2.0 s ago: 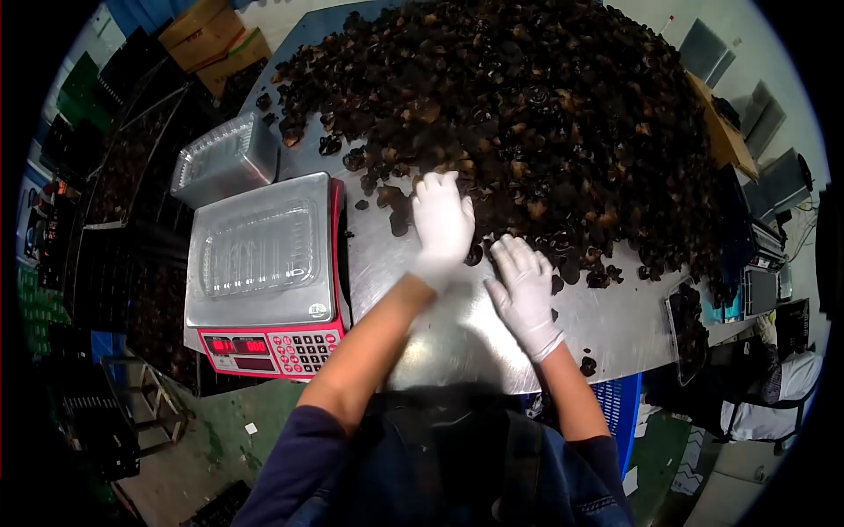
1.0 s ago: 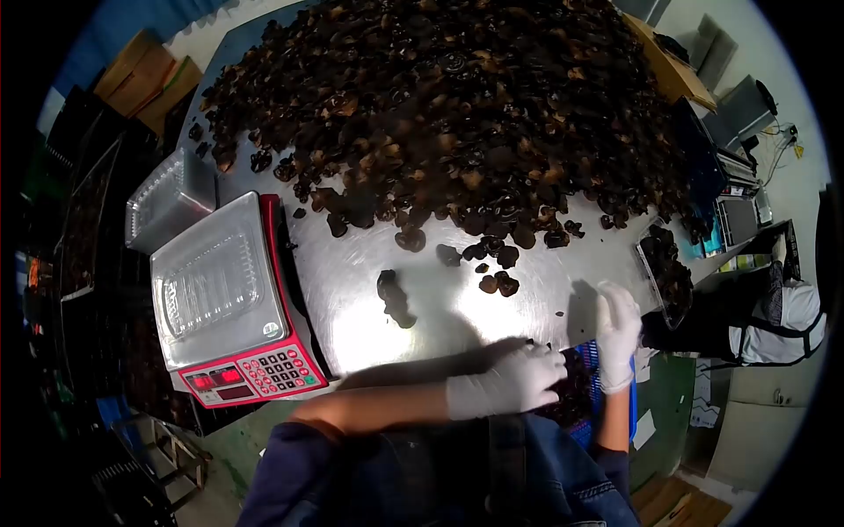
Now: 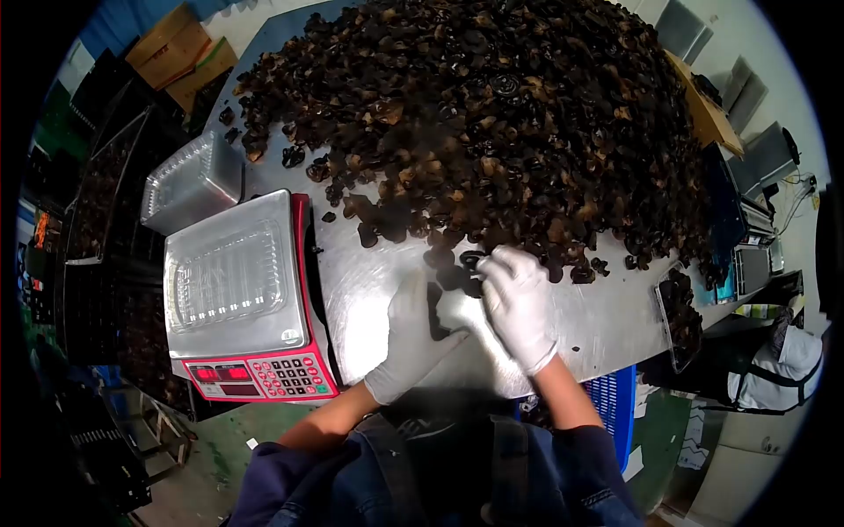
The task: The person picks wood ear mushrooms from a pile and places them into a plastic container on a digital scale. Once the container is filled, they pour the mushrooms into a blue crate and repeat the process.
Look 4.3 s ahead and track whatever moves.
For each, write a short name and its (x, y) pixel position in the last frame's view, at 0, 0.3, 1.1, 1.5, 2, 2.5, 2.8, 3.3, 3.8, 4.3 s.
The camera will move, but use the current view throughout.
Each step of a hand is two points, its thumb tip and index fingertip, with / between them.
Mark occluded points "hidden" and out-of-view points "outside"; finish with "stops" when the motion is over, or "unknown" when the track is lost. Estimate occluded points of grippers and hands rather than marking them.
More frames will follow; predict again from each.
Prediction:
handful of wood ear mushrooms: hidden hidden (469, 303) (469, 303) (469, 303) (469, 303) (467, 310) (477, 301) (290, 292) (203, 281)
left hand: (464, 333)/(419, 267) (460, 327)/(411, 269) (456, 329)/(408, 273) (468, 343)/(442, 285) (422, 265)/(421, 239) (400, 281)/(397, 265) (455, 349)/(428, 266) (460, 315)/(467, 286) (292, 310)/(280, 263) (216, 314)/(185, 258)
right hand: (493, 279)/(486, 268) (474, 229)/(491, 195) (525, 304)/(523, 288) (526, 311)/(533, 288) (495, 263)/(496, 250) (546, 321)/(569, 289) (477, 351)/(506, 273) (468, 321)/(488, 272) (322, 309)/(300, 250) (236, 301)/(214, 239)

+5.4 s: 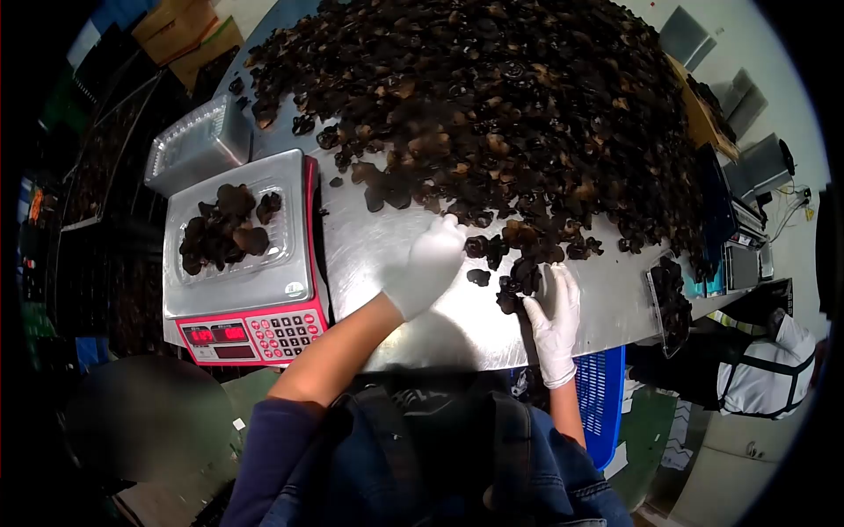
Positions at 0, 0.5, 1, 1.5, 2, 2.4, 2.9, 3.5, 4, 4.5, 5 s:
clear plastic container: (231, 231) (231, 231) (231, 231) (231, 231) (231, 231) (231, 231) (231, 231) (231, 231) (232, 228) (259, 222) (504, 257)
handful of wood ear mushrooms: (512, 263) (523, 276) (523, 273) (544, 255) (544, 256) (186, 219) hidden hidden hidden hidden hidden
left hand: (458, 251)/(458, 243) (500, 277)/(509, 236) (505, 254)/(523, 230) (524, 279)/(541, 234) (530, 257)/(533, 241) (195, 229)/(183, 203) (183, 253)/(167, 206) (139, 242)/(147, 220) (166, 244)/(167, 226) (192, 231)/(184, 213) (448, 248)/(419, 197)
right hand: (528, 301)/(554, 267) (575, 237)/(574, 238) (512, 304)/(539, 266) (543, 275)/(556, 235) (558, 274)/(564, 264) (541, 260)/(541, 247) (251, 249)/(229, 202) (300, 223)/(285, 188) (274, 241)/(277, 194) (324, 178)/(306, 191) (590, 276)/(567, 259)

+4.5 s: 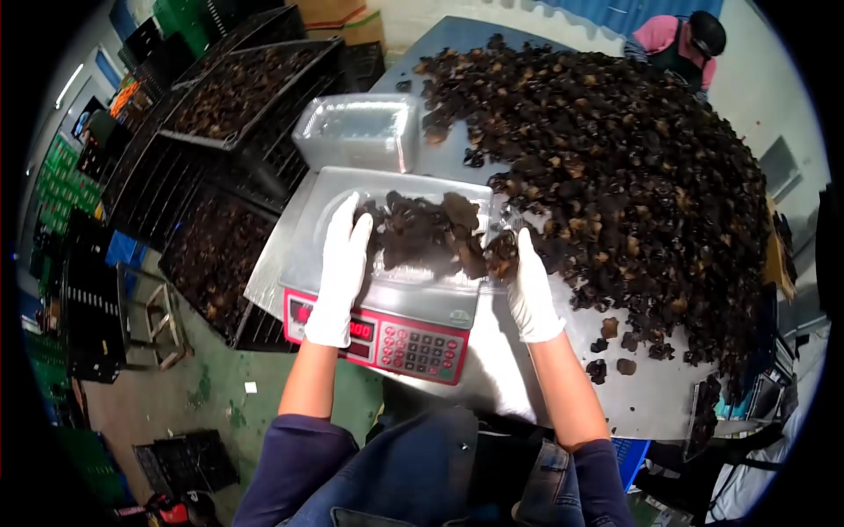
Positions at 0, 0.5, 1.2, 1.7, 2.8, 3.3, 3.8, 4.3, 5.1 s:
clear plastic container: (429, 237) (614, 341) (665, 429) (682, 416) stops
clear plastic container: hidden hidden (400, 133) (360, 122) (361, 125) (364, 124) (370, 126) (391, 230) (382, 228)
left hand: (366, 217)/(355, 194) (598, 325)/(587, 277) (443, 143)/(446, 113) (354, 118)/(357, 113) (345, 125)/(347, 115) (342, 126)/(345, 119) (352, 114)/(356, 106) (416, 288)/(431, 250) (541, 405)/(571, 363)
right hand: (523, 231)/(494, 232) (669, 374)/(656, 356) (674, 474)/(675, 460) (689, 418)/(695, 412) (668, 374)/(671, 364) (680, 469)/(691, 460) (626, 405)/(642, 390) (613, 376)/(643, 360) (679, 441)/(681, 447)

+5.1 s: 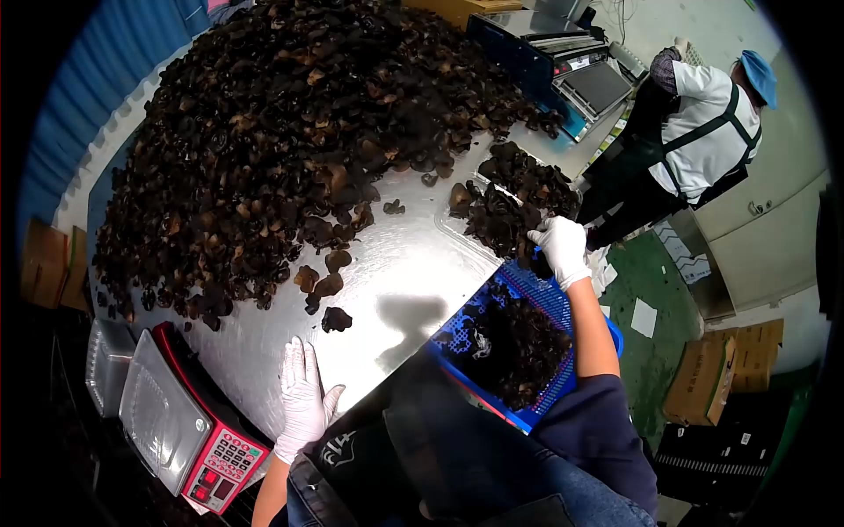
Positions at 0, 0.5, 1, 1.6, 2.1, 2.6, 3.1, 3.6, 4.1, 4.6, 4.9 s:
left hand: (338, 390)/(304, 346) (431, 398)/(442, 359) (312, 344)/(312, 332) (321, 301)/(316, 272) (289, 288)/(290, 279) (227, 357)/(223, 347) (288, 374)/(278, 361) (241, 345)/(223, 326) (230, 338)/(228, 336) (202, 292)/(206, 293) (202, 282)/(201, 286)
right hand: (530, 235)/(542, 233) (580, 308)/(586, 298) (326, 321)/(320, 284) (534, 234)/(546, 213) (415, 331)/(411, 317) (283, 403)/(266, 376) (413, 321)/(414, 286) (269, 313)/(255, 299) (296, 329)/(277, 314) (301, 324)/(286, 316) (302, 329)/(291, 322)

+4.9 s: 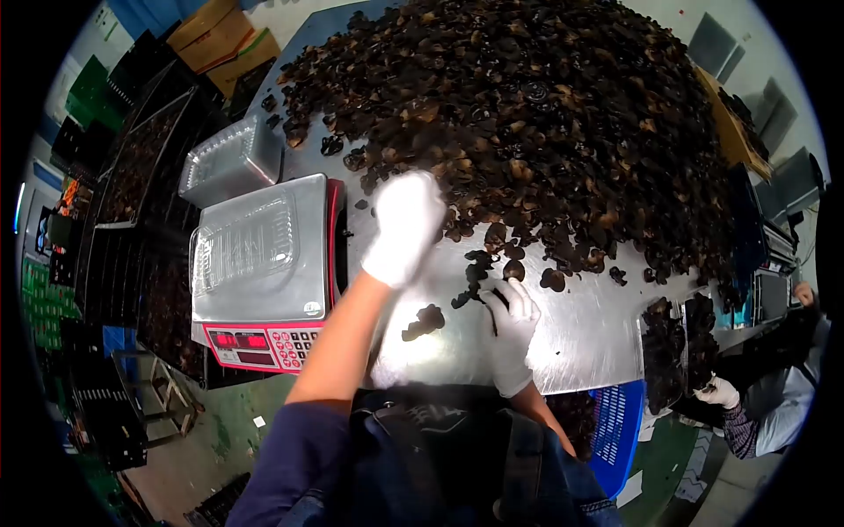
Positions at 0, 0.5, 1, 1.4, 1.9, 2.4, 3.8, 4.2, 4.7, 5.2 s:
handful of wood ear mushrooms: hidden hidden hidden hidden hidden (453, 323) (453, 323) (466, 318) (479, 298) (472, 309)
left hand: (435, 192)/(428, 194) (471, 334)/(482, 322) (462, 252)/(469, 244) (432, 300)/(436, 294) (474, 314)/(473, 307) (430, 249)/(426, 211) (403, 245)/(403, 238) (447, 347)/(430, 280) (478, 315)/(486, 272) (446, 337)/(448, 275)
right hand: (489, 309)/(487, 297) (486, 343)/(478, 315) (497, 276)/(501, 257) (511, 314)/(518, 298) (535, 322)/(546, 304) (502, 312)/(513, 291) (525, 286)/(521, 266) (488, 375)/(528, 307) (484, 330)/(502, 268) (536, 310)/(540, 299)

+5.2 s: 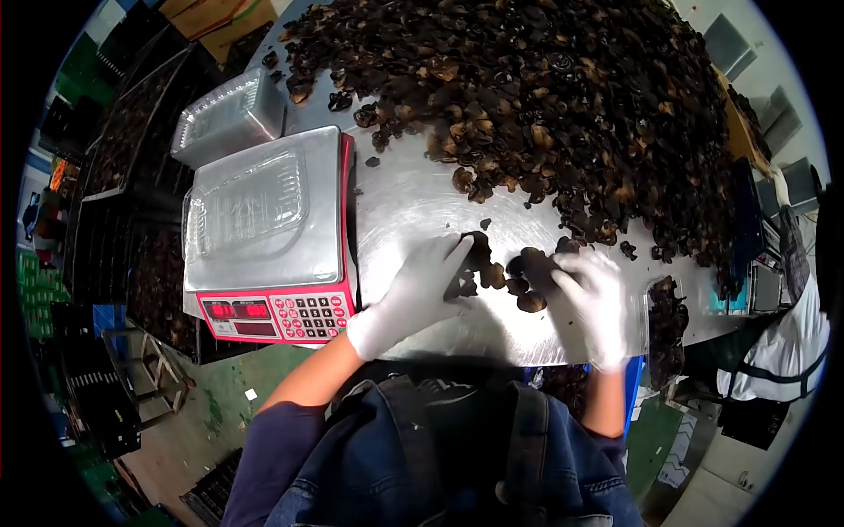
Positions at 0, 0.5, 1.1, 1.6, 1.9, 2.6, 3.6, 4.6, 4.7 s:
handful of wood ear mushrooms: (508, 271) (518, 268) (547, 245) (539, 240) (301, 176) (233, 207) stops
left hand: (465, 303)/(470, 238) (467, 289)/(479, 212) (524, 260)/(530, 219) (519, 248)/(523, 213) (307, 203)/(291, 155) (211, 231)/(166, 180) (484, 220)/(489, 204) (478, 271)/(479, 253) (475, 283)/(480, 260)
right hand: (561, 277)/(564, 266) (536, 321)/(578, 242) (521, 278)/(565, 221) (516, 259)/(540, 222) (322, 194)/(309, 139) (459, 139)/(469, 96) (551, 260)/(563, 232) (580, 323)/(581, 318) (589, 361)/(590, 348)

